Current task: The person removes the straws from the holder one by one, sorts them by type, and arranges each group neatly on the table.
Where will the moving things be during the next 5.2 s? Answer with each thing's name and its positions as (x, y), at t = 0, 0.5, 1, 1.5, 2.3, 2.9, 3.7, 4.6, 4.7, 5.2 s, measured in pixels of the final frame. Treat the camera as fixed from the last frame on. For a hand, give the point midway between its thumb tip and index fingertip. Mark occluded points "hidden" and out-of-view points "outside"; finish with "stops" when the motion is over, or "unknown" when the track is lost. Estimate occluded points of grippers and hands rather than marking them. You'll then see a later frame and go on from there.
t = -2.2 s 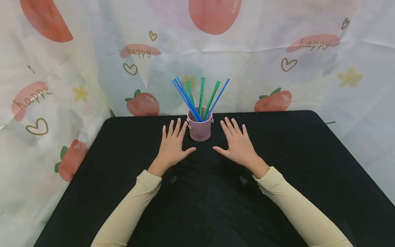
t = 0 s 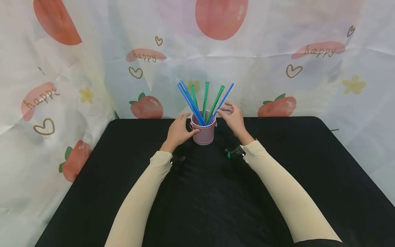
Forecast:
blue wrapped straw: (219, 108) (219, 108) (219, 107) (222, 104) (234, 92) (255, 88) (265, 111) (249, 142) (248, 143) (244, 148)
right hand: (228, 107) (224, 109) (223, 109) (226, 106) (240, 91) (261, 85) (271, 104) (254, 132) (253, 134) (247, 137)

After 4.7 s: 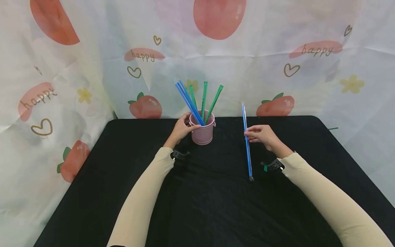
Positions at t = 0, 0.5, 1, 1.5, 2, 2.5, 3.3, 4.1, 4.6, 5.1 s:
blue wrapped straw: (247, 142) (243, 147) (241, 148) (241, 150) stops
right hand: (251, 133) (246, 136) (244, 140) (244, 142) (245, 143) (245, 143) (247, 134) (240, 118) (231, 112) (220, 105)

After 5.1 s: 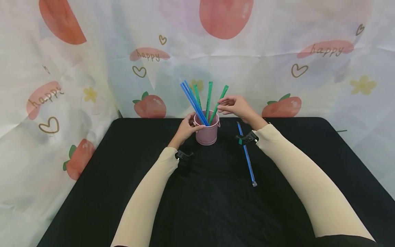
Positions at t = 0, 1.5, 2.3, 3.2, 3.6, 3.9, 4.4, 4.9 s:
blue wrapped straw: (197, 105) (197, 105) (196, 107) (199, 102) (201, 95) (202, 91) (205, 83) (211, 77)
right hand: (225, 105) (207, 107) (207, 113) (209, 108) (209, 101) (210, 97) (213, 89) (219, 83)

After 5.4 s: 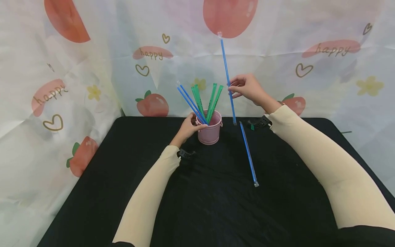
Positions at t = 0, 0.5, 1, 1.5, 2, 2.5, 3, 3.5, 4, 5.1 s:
blue wrapped straw: (228, 80) (238, 101) (249, 114) (259, 128) (261, 141) (260, 149) (259, 150) stops
right hand: (235, 88) (244, 103) (256, 115) (265, 128) (267, 140) (266, 146) (264, 148) stops

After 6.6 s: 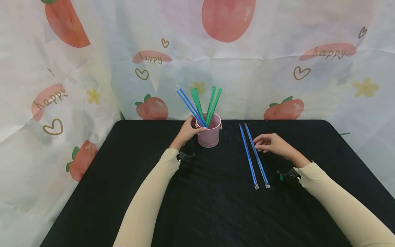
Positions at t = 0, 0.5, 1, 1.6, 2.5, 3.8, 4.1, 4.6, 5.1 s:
right hand: (261, 145) (258, 136) (252, 125) (239, 115) (223, 110) (212, 106) (216, 104) (222, 103) (223, 105)

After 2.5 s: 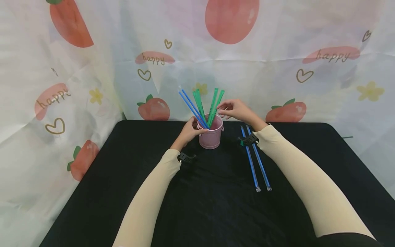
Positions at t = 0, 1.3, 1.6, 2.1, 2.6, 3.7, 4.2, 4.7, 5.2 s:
green wrapped straw: (215, 111) (215, 111) (215, 111) (215, 111) (215, 111) (215, 110) (216, 108) (217, 105) (221, 101)
right hand: (225, 112) (214, 107) (218, 105) (224, 105) (225, 107) (222, 108) (224, 104) (226, 99) (229, 95)

